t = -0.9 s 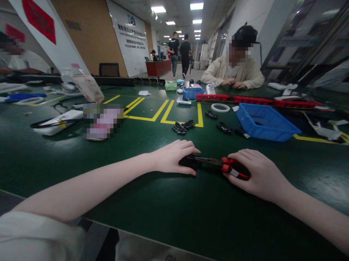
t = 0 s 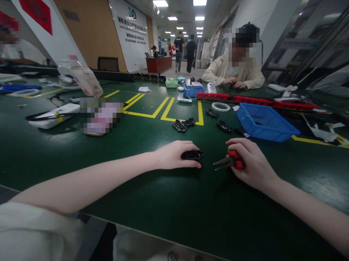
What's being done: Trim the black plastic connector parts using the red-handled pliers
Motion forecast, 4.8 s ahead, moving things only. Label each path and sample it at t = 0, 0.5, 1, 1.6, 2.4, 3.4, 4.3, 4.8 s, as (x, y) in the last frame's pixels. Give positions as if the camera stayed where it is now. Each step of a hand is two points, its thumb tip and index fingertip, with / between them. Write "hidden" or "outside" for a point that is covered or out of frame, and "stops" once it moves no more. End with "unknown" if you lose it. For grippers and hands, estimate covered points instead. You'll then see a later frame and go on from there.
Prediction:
red-handled pliers: (231, 160) (211, 148) stops
black plastic connector part: (192, 155) (190, 154) (189, 154) (188, 151) (188, 152) stops
left hand: (201, 168)/(201, 154) (198, 164)/(191, 155) (199, 166)/(193, 154) (198, 161)/(194, 150) (197, 159)/(195, 149) (194, 159)/(186, 148) (195, 160)/(190, 155) (195, 161)/(190, 155)
right hand: (231, 160)/(226, 152) (210, 149)/(209, 146) (211, 151)/(210, 149) (211, 151)/(213, 150) (210, 151)/(213, 150) (214, 150)/(213, 147) (214, 150)/(214, 148) (214, 151)/(215, 150)

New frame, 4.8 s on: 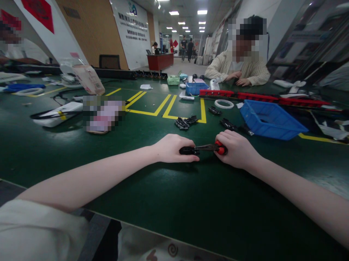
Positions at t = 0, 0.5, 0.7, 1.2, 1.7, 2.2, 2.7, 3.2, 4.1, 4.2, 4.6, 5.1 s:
left hand: (198, 160)/(193, 153) (198, 161)/(194, 151) (198, 160)/(195, 150) (196, 164)/(196, 151) (196, 163)/(197, 148) (197, 161)/(195, 150) (197, 160)/(199, 143) (197, 158)/(199, 148) (196, 159)/(199, 144) (196, 158)/(199, 143) (196, 163)/(204, 150) (196, 160)/(203, 129)

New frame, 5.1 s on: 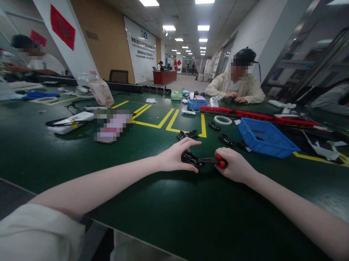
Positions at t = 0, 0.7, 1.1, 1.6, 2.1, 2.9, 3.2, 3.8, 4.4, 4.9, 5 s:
left hand: (197, 173)/(204, 144) (196, 168)/(207, 147) (204, 176)/(204, 145) (203, 177)/(198, 158) (202, 177)/(203, 152) (202, 180)/(202, 154) (203, 180)/(201, 157) (200, 178)/(204, 147) (204, 181)/(204, 154) stops
right hand: (217, 164)/(219, 164) (217, 164)/(219, 164) (217, 164)/(218, 164) (217, 165)/(218, 164) (217, 165)/(217, 165) (218, 164)/(217, 164) (218, 164)/(217, 164) (217, 165)/(216, 164) (217, 163)/(216, 161) (217, 163)/(213, 159) (217, 162)/(213, 158)

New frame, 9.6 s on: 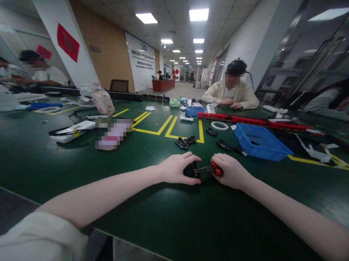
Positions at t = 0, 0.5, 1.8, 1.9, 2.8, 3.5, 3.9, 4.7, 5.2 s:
red-handled pliers: (212, 169) (212, 168) (213, 167) (213, 168) (212, 168) (213, 168) (213, 168) (214, 166) (216, 157)
left hand: (200, 185)/(201, 161) (200, 185)/(202, 156) (201, 183)/(200, 154) (200, 182)/(201, 154) (200, 187)/(201, 162) (201, 186)/(199, 165) (198, 190)/(202, 162) stops
right hand: (215, 171)/(214, 169) (215, 170)/(213, 169) (219, 166)/(214, 165) (219, 166)/(214, 165) (215, 169)/(213, 168) (216, 168)/(214, 168) (215, 169)/(215, 169) (214, 166)/(212, 163) (211, 158)/(213, 152)

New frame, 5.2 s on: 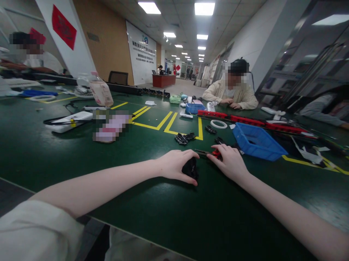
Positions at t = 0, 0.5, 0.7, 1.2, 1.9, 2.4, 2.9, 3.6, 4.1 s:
left hand: (197, 186)/(200, 158) (196, 187)/(205, 157) (196, 187)/(205, 156) (197, 189)/(198, 168) (195, 190)/(203, 163) (195, 191)/(204, 161) stops
right hand: (209, 155)/(211, 149) (200, 173)/(192, 169) (197, 173)/(193, 170) (196, 173)/(194, 174) (199, 171)/(200, 173) (198, 174)/(200, 179) (193, 175)/(197, 177) (197, 176)/(195, 179) (197, 175)/(197, 179)

